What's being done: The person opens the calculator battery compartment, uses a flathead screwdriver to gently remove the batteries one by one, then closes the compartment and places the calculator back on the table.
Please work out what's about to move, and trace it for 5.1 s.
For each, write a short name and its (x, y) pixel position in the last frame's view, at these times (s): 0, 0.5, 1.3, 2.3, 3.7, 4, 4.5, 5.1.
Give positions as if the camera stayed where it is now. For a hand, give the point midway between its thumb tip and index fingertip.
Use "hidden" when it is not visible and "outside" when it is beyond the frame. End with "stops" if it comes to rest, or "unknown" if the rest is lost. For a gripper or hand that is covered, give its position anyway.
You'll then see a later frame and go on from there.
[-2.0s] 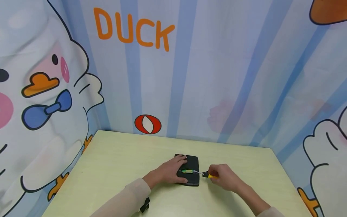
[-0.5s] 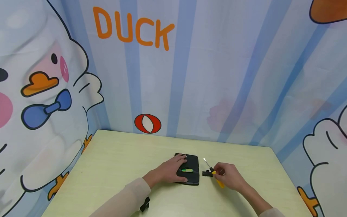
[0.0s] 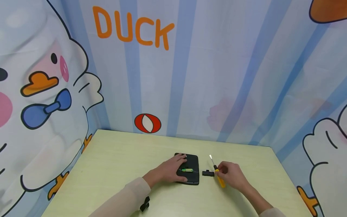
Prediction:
yellow-handled flathead screwdriver: (218, 172) (220, 172) (220, 175) (220, 175) (224, 178) stops
right hand: (213, 167) (216, 167) (217, 169) (217, 169) (211, 164) (207, 163) (202, 163) (195, 163)

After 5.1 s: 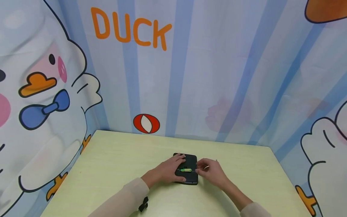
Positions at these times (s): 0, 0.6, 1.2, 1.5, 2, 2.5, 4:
right hand: (194, 163) (188, 163) (187, 165) (187, 166) (188, 166) (188, 165) (190, 158)

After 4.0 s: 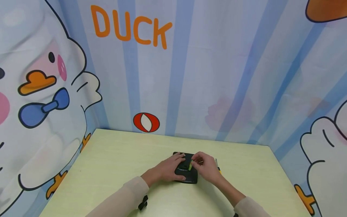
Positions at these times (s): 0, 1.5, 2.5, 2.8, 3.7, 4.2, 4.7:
green battery: (191, 165) (203, 167) (207, 180) (207, 181) stops
right hand: (190, 157) (200, 158) (203, 168) (203, 170) (203, 172) (203, 171) (204, 168)

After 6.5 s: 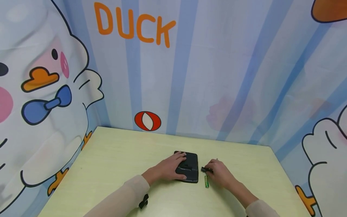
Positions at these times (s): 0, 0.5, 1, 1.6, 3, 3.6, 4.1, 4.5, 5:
small black battery cover: (207, 170) (206, 169) (207, 169) (204, 166) (191, 164) (188, 165) stops
right hand: (203, 166) (203, 166) (203, 166) (199, 163) (187, 162) (184, 163) stops

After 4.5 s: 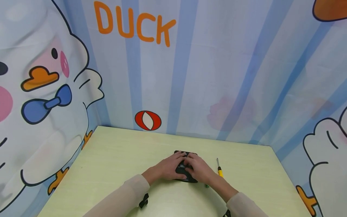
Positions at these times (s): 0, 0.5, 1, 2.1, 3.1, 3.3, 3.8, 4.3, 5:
right hand: (183, 163) (183, 163) (184, 165) (190, 159) (199, 158) (198, 160) (196, 162) stops

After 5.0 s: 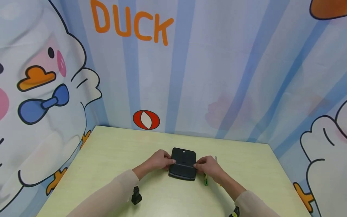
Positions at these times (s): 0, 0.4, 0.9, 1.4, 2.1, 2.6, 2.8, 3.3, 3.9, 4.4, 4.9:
black calculator: (183, 164) (184, 159) (183, 154) (183, 151) (185, 147) (185, 147) (185, 147) (184, 147) (184, 150) stops
left hand: (172, 156) (174, 153) (173, 148) (172, 147) (172, 139) (171, 141) (170, 141) (171, 141) (170, 142) stops
right hand: (193, 161) (194, 157) (195, 153) (194, 152) (195, 148) stops

